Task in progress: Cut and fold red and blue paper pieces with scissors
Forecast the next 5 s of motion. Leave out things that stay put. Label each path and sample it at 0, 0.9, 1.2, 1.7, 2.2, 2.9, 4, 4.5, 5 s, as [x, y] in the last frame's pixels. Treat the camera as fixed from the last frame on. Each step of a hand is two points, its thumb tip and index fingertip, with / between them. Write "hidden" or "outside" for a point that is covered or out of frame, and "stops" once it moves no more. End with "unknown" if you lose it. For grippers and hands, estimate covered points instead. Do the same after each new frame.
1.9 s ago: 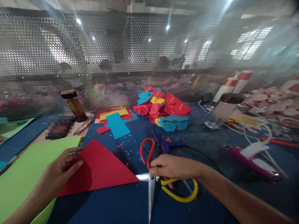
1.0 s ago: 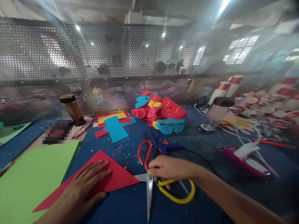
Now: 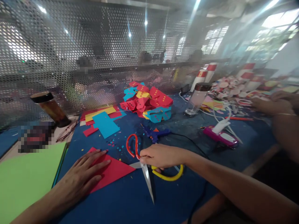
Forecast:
scissors with red and yellow handles: [145, 164] [149, 168] [146, 168] [143, 171] [137, 174] [137, 172] [131, 177] [132, 177] [133, 171]
left hand: [100, 174]/[110, 161] [101, 174]/[110, 161] [100, 174]/[110, 161] [100, 174]/[110, 162] [101, 173]/[110, 161] [97, 180]/[106, 157] [101, 174]/[108, 155] [96, 183]/[104, 155] [99, 181]/[106, 159]
right hand: [143, 161]/[149, 166] [147, 164]/[154, 171] [144, 165]/[151, 171] [141, 167]/[147, 173] [136, 170]/[144, 176] [134, 167]/[143, 174] [130, 172]/[137, 184] [130, 173]/[137, 185] [132, 167]/[138, 176]

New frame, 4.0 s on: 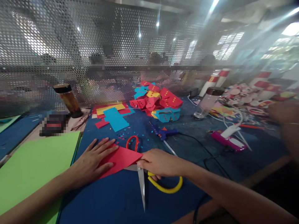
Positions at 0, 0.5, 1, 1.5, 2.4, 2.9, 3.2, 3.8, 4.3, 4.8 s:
scissors with red and yellow handles: [142, 168] [142, 168] [144, 163] [141, 164] [135, 167] [135, 168] [131, 169] [129, 172] [126, 173] [125, 173]
left hand: [112, 163]/[119, 147] [109, 170]/[116, 146] [111, 169]/[117, 150] [107, 162]/[115, 150] [107, 162]/[115, 151] [106, 161]/[112, 147] [105, 161]/[111, 148] [105, 160]/[112, 147] [105, 160]/[112, 147] [103, 159]/[109, 146]
right hand: [141, 163]/[147, 174] [141, 164]/[147, 175] [143, 159]/[148, 168] [140, 159]/[147, 168] [134, 163]/[141, 171] [133, 164]/[140, 173] [131, 165]/[137, 174] [127, 167]/[133, 176] [126, 168]/[132, 178] [126, 168]/[130, 178]

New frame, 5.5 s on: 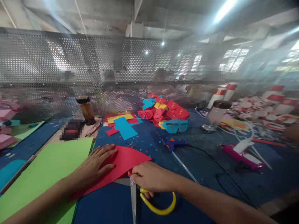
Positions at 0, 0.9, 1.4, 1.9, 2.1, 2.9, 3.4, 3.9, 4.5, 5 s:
scissors with red and yellow handles: [134, 182] [135, 184] [141, 173] [141, 170] [140, 168] [136, 167] [134, 170] [132, 171] [131, 171] [130, 173]
folded red paper triangle: [117, 164] [113, 167] [116, 157] [120, 155] stops
left hand: [112, 163]/[117, 150] [112, 154]/[114, 148] [120, 144]/[119, 138] [115, 148]/[118, 142] [112, 154]/[119, 149] [115, 157]/[119, 150] [115, 157]/[119, 149] [115, 158]/[119, 149] [115, 161]/[119, 150] [115, 161]/[119, 150]
right hand: [134, 177]/[137, 190] [137, 179]/[143, 193] [141, 169]/[145, 181] [142, 165]/[145, 175] [140, 164]/[144, 174] [136, 164]/[141, 172] [132, 166]/[138, 174] [131, 166]/[137, 174] [130, 167]/[135, 175] [129, 169]/[134, 177]

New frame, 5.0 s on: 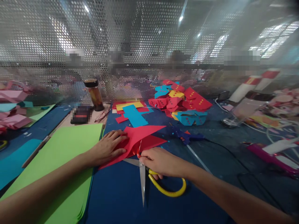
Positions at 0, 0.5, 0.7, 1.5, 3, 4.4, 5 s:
scissors with red and yellow handles: [143, 164] [140, 163] [141, 164] [139, 165] [136, 166] [131, 168] [129, 169]
left hand: [126, 149]/[130, 138] [125, 148]/[129, 138] [124, 148]/[129, 137] [124, 148]/[129, 137] [114, 156]/[118, 151] [108, 161]/[117, 150] [108, 161]/[116, 150]
right hand: [142, 160]/[147, 168] [141, 160]/[146, 169] [140, 159]/[146, 169] [138, 160]/[143, 170] [136, 161]/[141, 172] [131, 163]/[138, 174] [130, 164]/[135, 176]

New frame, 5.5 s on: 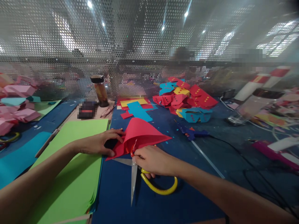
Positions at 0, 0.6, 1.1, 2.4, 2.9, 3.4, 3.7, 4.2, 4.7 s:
scissors with red and yellow handles: [135, 163] [132, 164] [133, 165] [144, 162] [150, 159] [151, 158] [146, 158] [137, 160] [136, 161]
left hand: [116, 154]/[123, 144] [115, 154]/[122, 142] [116, 155]/[125, 137] [119, 157]/[118, 146] [120, 156]/[118, 147] [122, 154]/[119, 145] [120, 149]/[118, 147] [119, 142]/[117, 146] [117, 148]/[120, 138]
right hand: [137, 158]/[141, 170] [134, 159]/[138, 170] [132, 160]/[138, 172] [143, 158]/[150, 166] [149, 155]/[155, 162] [149, 153]/[155, 161] [146, 154]/[150, 162] [137, 155]/[142, 165] [135, 156]/[140, 166]

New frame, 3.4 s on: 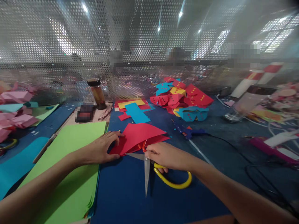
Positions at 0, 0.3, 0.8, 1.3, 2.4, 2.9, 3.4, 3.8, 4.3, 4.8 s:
scissors with red and yellow handles: [148, 159] [144, 159] [135, 161] [133, 162] [124, 164] [124, 165] stops
left hand: [120, 156]/[117, 148] [118, 151]/[116, 149] [117, 144]/[115, 148] [115, 150]/[118, 140] [112, 150]/[114, 143] [114, 151]/[114, 143] [114, 150]/[113, 143] stops
right hand: [147, 154]/[153, 161] [143, 155]/[148, 163] [134, 157]/[140, 166] [133, 157]/[137, 167] [124, 160]/[129, 171] [125, 159]/[130, 171] [124, 161]/[128, 173] stops

